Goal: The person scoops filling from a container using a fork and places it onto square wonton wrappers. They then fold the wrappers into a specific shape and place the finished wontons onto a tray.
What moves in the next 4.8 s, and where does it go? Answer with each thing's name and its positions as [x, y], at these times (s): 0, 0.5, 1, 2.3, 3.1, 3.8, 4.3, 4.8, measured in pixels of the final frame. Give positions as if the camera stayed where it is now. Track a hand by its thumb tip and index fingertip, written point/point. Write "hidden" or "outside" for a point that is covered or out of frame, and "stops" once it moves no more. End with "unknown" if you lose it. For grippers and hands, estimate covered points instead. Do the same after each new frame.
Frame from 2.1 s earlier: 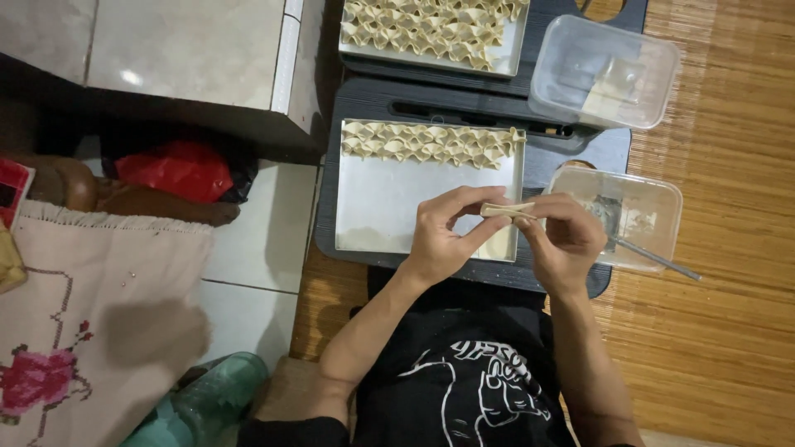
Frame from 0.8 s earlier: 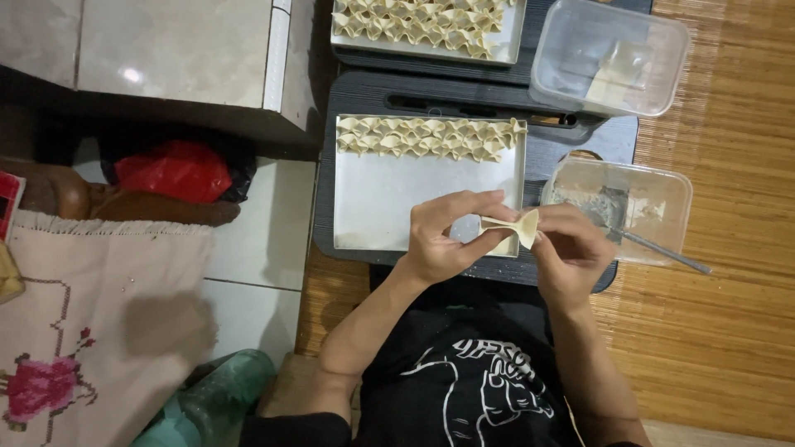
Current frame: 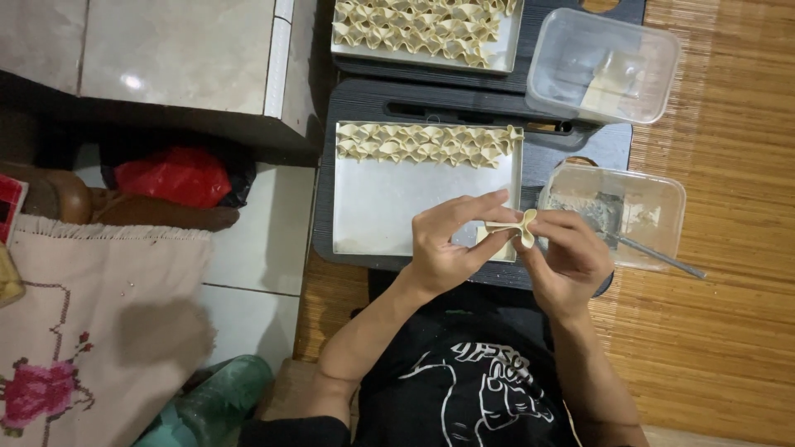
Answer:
folded pale yellow wonton: [518, 226] [534, 216] [508, 204] [520, 219] [521, 213] [532, 218] stops
left hand: [516, 222]/[510, 190] [512, 233]/[524, 189] [506, 207]/[505, 195] [503, 215]/[523, 204] [505, 211]/[517, 201] [525, 222]/[528, 208] [525, 224]/[527, 214] [532, 228]/[530, 215]
right hand: [512, 234]/[526, 221] [535, 217]/[541, 212] [523, 230]/[538, 221] [534, 229]/[540, 212] [530, 226]/[538, 213] [530, 222]/[540, 212] [528, 223]/[537, 216] [535, 225]/[540, 216]

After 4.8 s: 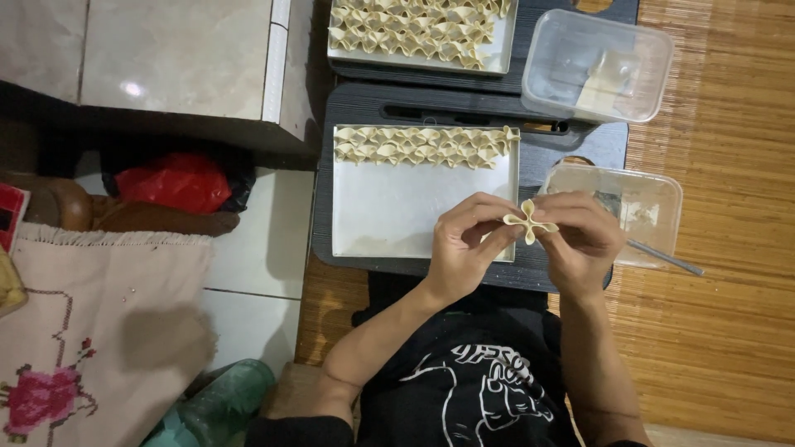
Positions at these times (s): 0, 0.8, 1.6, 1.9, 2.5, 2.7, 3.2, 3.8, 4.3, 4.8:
folded pale yellow wonton: [529, 222] [530, 220] [528, 216] [534, 219] [538, 224] [535, 222] [539, 217] [529, 214] [535, 219] [514, 213]
left hand: [527, 228]/[524, 215] [520, 222]/[524, 203] [523, 219]/[523, 206] [527, 224]/[521, 195] [534, 227]/[534, 215] [534, 224]/[534, 214] [523, 218]/[525, 197] [524, 214]/[526, 205] [526, 222]/[524, 195] [510, 216]/[510, 203]
right hand: [530, 224]/[536, 215] [523, 225]/[533, 219] [521, 229]/[537, 218] [534, 220]/[542, 215] [537, 220]/[543, 216] [540, 220]/[545, 210] [534, 222]/[542, 218] [535, 215]/[551, 201] [529, 222]/[539, 214] [513, 220]/[529, 206]

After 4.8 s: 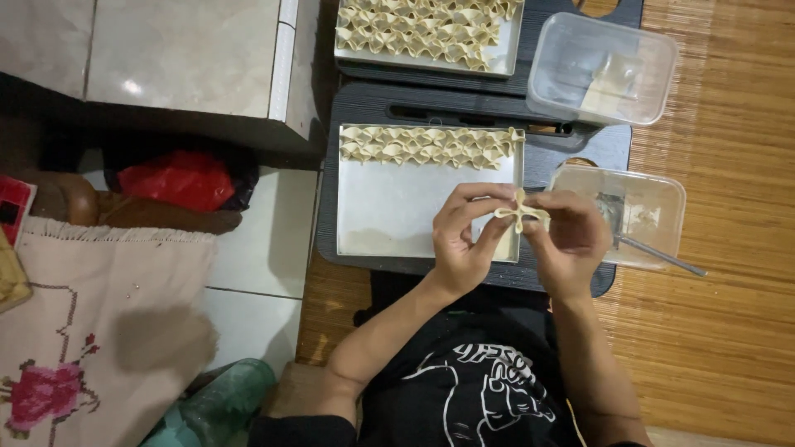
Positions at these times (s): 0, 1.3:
left hand: [516, 213]/[517, 201] [500, 217]/[500, 207]
right hand: [518, 218]/[534, 205] [508, 219]/[511, 212]

